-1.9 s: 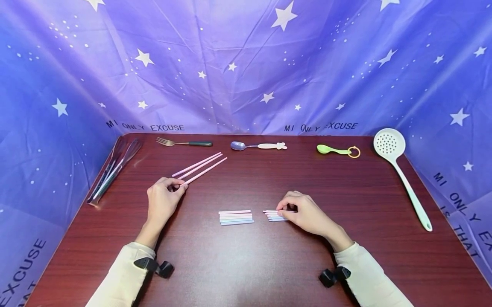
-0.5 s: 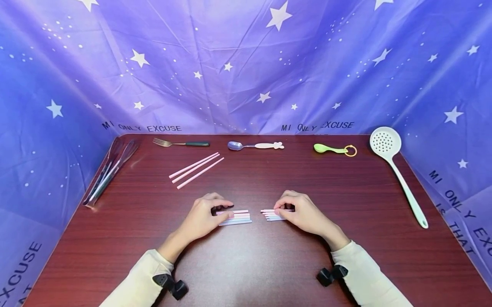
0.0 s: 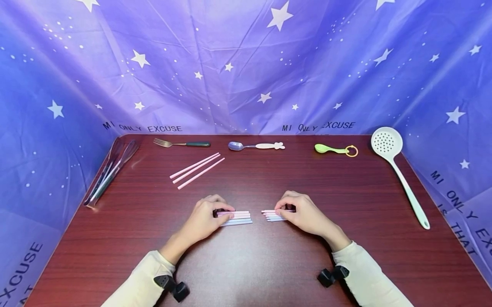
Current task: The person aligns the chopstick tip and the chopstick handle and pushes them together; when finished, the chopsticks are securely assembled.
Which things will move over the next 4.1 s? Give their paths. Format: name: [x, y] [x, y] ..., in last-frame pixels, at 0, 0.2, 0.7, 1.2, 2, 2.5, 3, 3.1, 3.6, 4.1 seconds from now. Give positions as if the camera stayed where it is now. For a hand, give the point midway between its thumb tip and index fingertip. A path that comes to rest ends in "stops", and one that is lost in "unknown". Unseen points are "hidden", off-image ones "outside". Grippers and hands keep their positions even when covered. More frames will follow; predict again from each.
pink chopstick handle: [233, 212] [232, 213] [233, 212] [233, 205] [240, 201] stops
pink chopstick tip: [277, 211] [277, 211] [277, 211] [279, 207] [275, 201] stops
left hand: [236, 214] [237, 215] [238, 213] [237, 207] [245, 203] stops

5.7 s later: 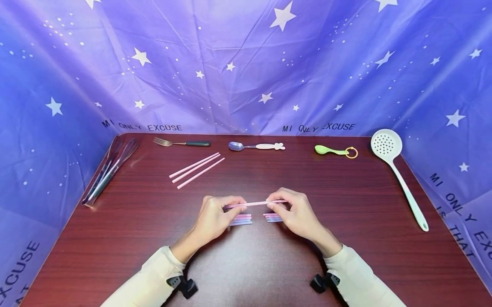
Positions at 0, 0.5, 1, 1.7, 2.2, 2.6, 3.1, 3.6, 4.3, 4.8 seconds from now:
pink chopstick handle: [241, 205] [240, 204] [239, 204] [216, 199] [203, 185] [199, 183] [197, 182] stops
pink chopstick tip: [273, 201] [272, 201] [273, 201] [249, 194] [229, 174] [221, 168] [218, 166] stops
left hand: [249, 208] [247, 207] [232, 208] [204, 203] [190, 191] [188, 191] [186, 192] [184, 192] [203, 195] [237, 215]
right hand: [271, 205] [269, 205] [271, 205] [279, 204] [279, 216] stops

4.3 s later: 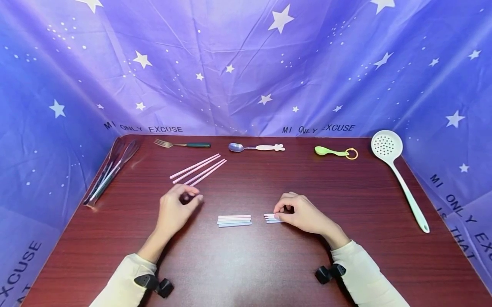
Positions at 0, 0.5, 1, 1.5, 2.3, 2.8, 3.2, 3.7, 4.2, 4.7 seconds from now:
pink chopstick handle: [234, 216] [234, 216] [235, 216] [234, 216] [236, 205] [238, 206] [240, 207] [240, 209] stops
left hand: [202, 196] [236, 215] [237, 219] [237, 218] [239, 207] [241, 207] [243, 210] [244, 211] [245, 211] [247, 215]

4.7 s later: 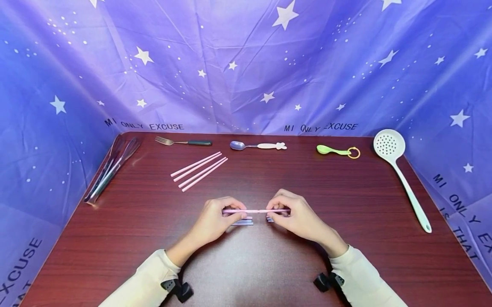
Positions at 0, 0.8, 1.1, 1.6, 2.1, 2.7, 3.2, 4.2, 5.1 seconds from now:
left hand: [249, 214] [252, 211] [252, 212] [252, 215] [253, 216] [252, 217] [252, 218] [256, 219] [238, 214]

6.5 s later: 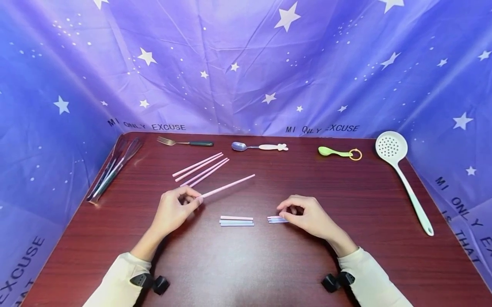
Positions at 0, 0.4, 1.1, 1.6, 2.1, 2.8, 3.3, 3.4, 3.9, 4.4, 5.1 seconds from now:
pink chopstick handle: [215, 191] [212, 187] [208, 186] [205, 185] stops
pink chopstick tip: [242, 180] [234, 174] [229, 172] [225, 169] stops
pink chopstick handle: [237, 217] [237, 217] [237, 217] [237, 217] [237, 217] [237, 217] [233, 218] [234, 217] [233, 216] [233, 210] [242, 209]
left hand: [203, 200] [202, 195] [197, 196] [196, 195] [196, 194] [239, 219] [239, 222] [239, 223] [239, 220] [238, 212] [247, 215]

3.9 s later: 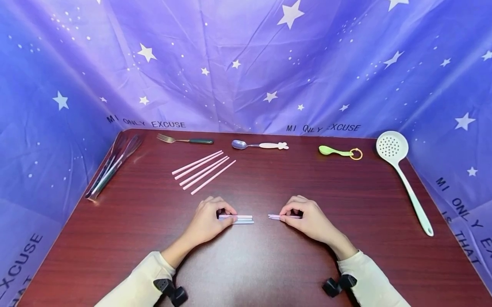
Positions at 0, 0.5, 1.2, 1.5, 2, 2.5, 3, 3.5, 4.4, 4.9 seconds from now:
pink chopstick handle: [235, 217] [234, 210] [244, 212] [245, 213] [246, 214] [246, 214] [247, 217] stops
left hand: [239, 219] [238, 211] [248, 214] [248, 215] [249, 217] [249, 218] [251, 220] stops
right hand: [285, 219] [285, 218] [281, 217] [280, 219] [279, 219] [279, 221] [278, 221] [276, 220] stops

